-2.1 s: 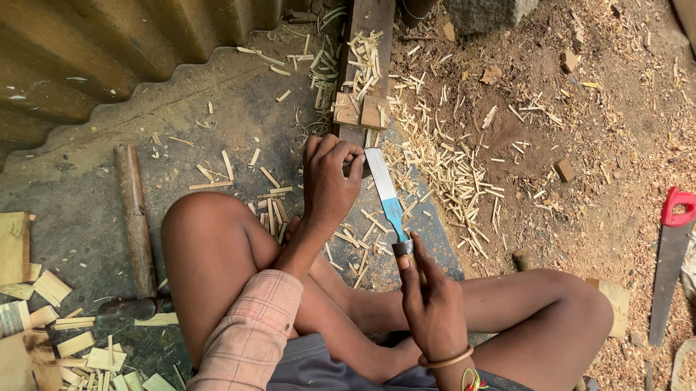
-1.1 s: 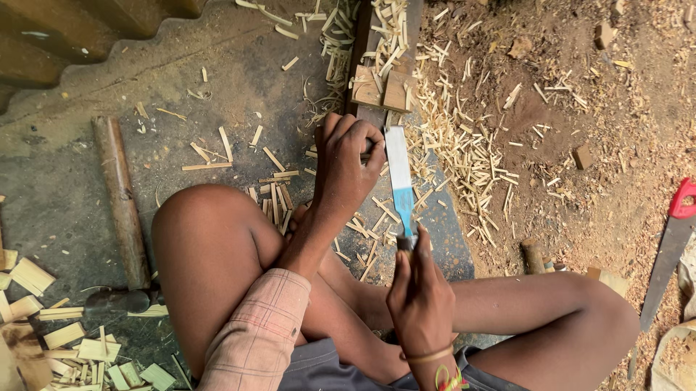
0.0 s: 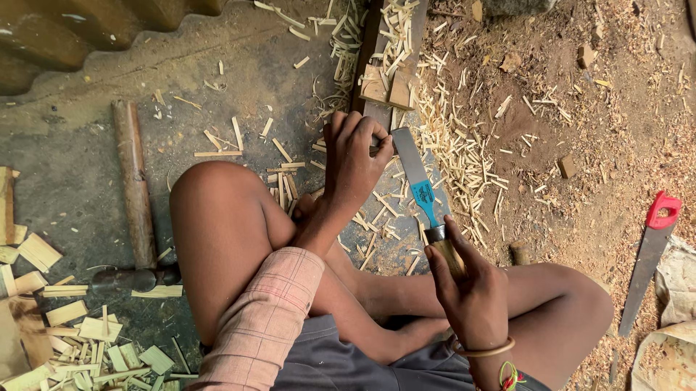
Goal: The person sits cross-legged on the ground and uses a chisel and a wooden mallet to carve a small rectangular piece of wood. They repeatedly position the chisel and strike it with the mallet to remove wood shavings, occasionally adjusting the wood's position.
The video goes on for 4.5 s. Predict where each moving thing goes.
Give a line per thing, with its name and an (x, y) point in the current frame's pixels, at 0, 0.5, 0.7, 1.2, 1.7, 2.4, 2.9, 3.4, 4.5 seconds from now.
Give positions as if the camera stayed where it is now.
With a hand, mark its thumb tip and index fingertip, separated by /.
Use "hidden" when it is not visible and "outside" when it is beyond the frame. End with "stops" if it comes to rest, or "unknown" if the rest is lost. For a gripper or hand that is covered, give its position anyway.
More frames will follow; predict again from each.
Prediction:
chisel with blue blade and wooden handle: (428, 209) (413, 193) (407, 193) (422, 214) (415, 210) (417, 206) (410, 191) (437, 209) (414, 199)
left hand: (387, 137)/(378, 139) (389, 134)/(380, 134) (385, 136)/(379, 137) (397, 132)/(388, 122) (395, 137)/(392, 131) (381, 131)/(373, 125) (384, 130)/(374, 123) (390, 136)/(389, 127) (382, 129)/(380, 124)
right hand: (431, 253)/(449, 218) (409, 225)/(432, 195) (406, 231)/(418, 203) (421, 259)/(439, 228) (420, 256)/(431, 224) (422, 253)/(433, 221) (412, 236)/(429, 206) (439, 252)/(448, 220) (416, 246)/(427, 215)

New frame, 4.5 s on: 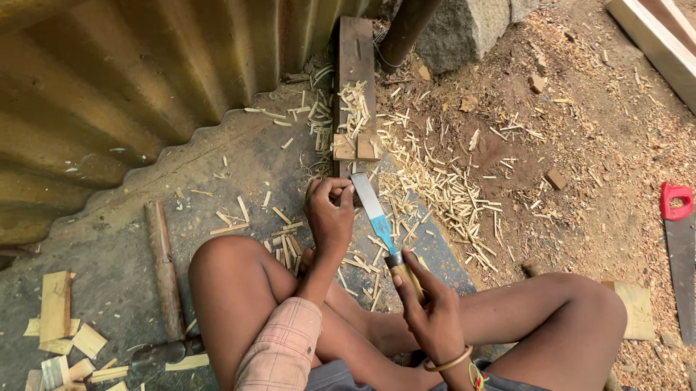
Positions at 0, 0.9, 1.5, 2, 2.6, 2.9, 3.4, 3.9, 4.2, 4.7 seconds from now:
chisel with blue blade and wooden handle: (387, 239) (390, 237) (404, 239) (390, 242) (396, 241) (393, 241) (394, 236) (382, 238) (382, 238) (366, 228)
left hand: (351, 188)/(347, 184) (352, 188)/(345, 189) (345, 192)/(345, 181) (347, 188)/(345, 184) (349, 189)/(345, 174) (345, 187)/(340, 178) (336, 191)/(337, 181) (337, 185)/(332, 176) (339, 187)/(334, 173) (339, 183)/(319, 167)
right hand: (397, 279)/(404, 250) (402, 275)/(409, 246) (416, 277)/(421, 248) (405, 280)/(408, 251) (409, 278)/(413, 250) (406, 278)/(410, 250) (407, 274)/(412, 247) (395, 273)/(400, 245) (394, 274)/(399, 247) (371, 262)/(380, 236)

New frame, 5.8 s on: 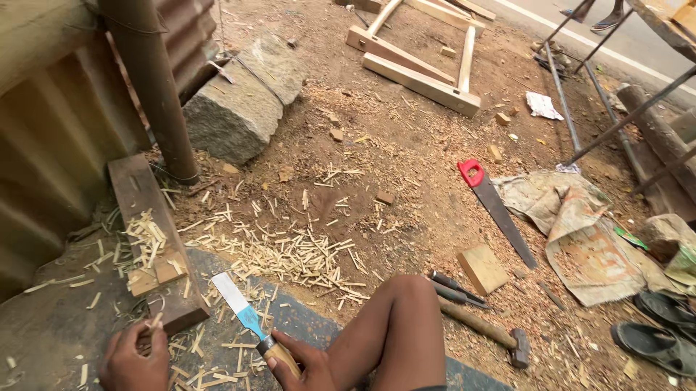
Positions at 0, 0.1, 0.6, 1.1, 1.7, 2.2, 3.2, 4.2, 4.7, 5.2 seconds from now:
chisel with blue blade and wooden handle: (257, 330) (250, 329) (274, 317) (274, 312) (276, 308) (273, 313) (323, 261) (266, 296) (269, 289) (244, 306)
thin pale wooden peg: (155, 321) (170, 314) hidden hidden hidden hidden hidden hidden hidden hidden
thin pale wooden peg: hidden hidden hidden hidden hidden hidden hidden (119, 389) (153, 315) (171, 295)
left hand: (159, 329)/(152, 322) (156, 322)/(154, 316) (163, 337)/(158, 328) (208, 363)/(195, 361) (195, 338)/(191, 328) (207, 339)/(208, 330) outside outside (148, 320)/(145, 307) (169, 303)/(162, 290)
right hand: (271, 357)/(275, 330) (270, 359)/(273, 333) (290, 348)/(291, 320) (290, 344)/(291, 316) (282, 356)/(291, 319) (282, 353)/(287, 323) (328, 307)/(328, 296) (278, 333)/(282, 313) (286, 328)/(288, 293) (250, 344)/(250, 293)

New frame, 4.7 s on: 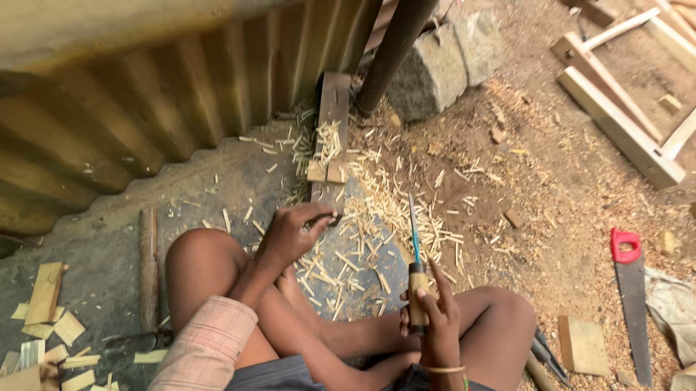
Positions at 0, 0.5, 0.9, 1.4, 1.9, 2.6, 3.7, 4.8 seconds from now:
chisel with blue blade and wooden handle: (416, 252) (414, 255) (406, 227) (373, 203) (364, 194) (369, 194) (371, 188) (360, 182)
right hand: (419, 292)/(426, 264) (408, 287)/(421, 247) (410, 217)/(418, 206) (378, 168)/(388, 182) (376, 154)/(385, 174) (377, 155)/(385, 175) (384, 150)/(393, 166) (365, 141)/(370, 155)

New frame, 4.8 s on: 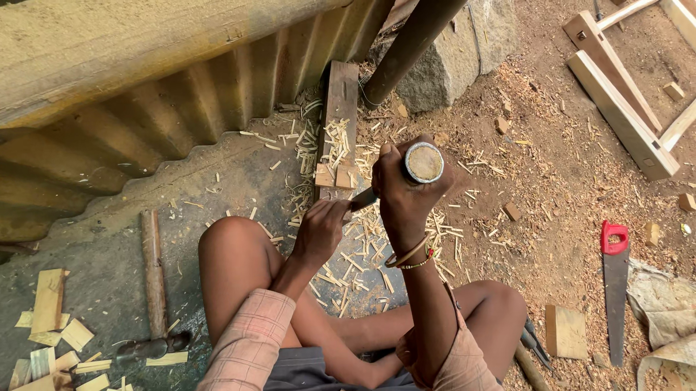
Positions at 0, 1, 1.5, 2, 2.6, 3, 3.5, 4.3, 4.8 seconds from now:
chisel with blue blade and wooden handle: (378, 190) (372, 195) (371, 196) (372, 202) (382, 218) (384, 266) (362, 279) (366, 276) (359, 275)
left hand: (338, 214)/(347, 204) (339, 216)/(346, 210) (339, 216)/(346, 211) (340, 217)/(348, 209) (335, 216)/(339, 200) (328, 219)/(328, 213) (327, 224)/(326, 221) stops
right hand: (386, 143)/(391, 159) (377, 149)/(383, 161) (376, 152)/(381, 159) (376, 157)/(386, 158) (394, 203)/(397, 202) (400, 345)/(407, 278) (361, 320)/(372, 288) (364, 320)/(377, 289) (360, 315)/(371, 283)

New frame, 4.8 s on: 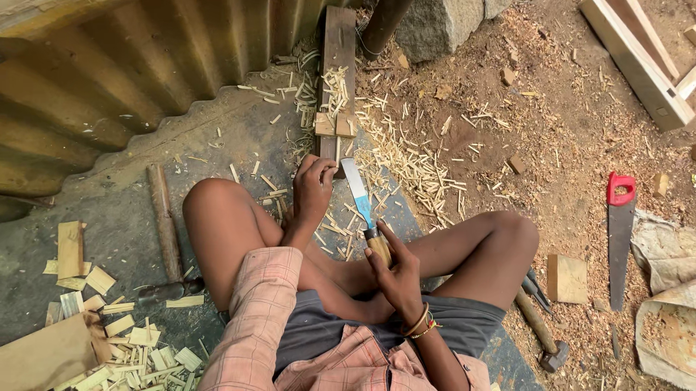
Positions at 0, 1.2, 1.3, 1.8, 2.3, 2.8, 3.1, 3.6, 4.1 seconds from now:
chisel with blue blade and wooden handle: (367, 215) (370, 218) (370, 219) (364, 219) (359, 218) (352, 190) (365, 220) (363, 220) (350, 198)
right hand: (368, 252)/(378, 222) (376, 251)/(384, 222) (376, 253)/(382, 224) (372, 251)/(377, 225) (363, 249)/(371, 222) (357, 215)/(364, 191) (372, 249)/(379, 221) (368, 248)/(374, 224) (355, 226)/(363, 201)

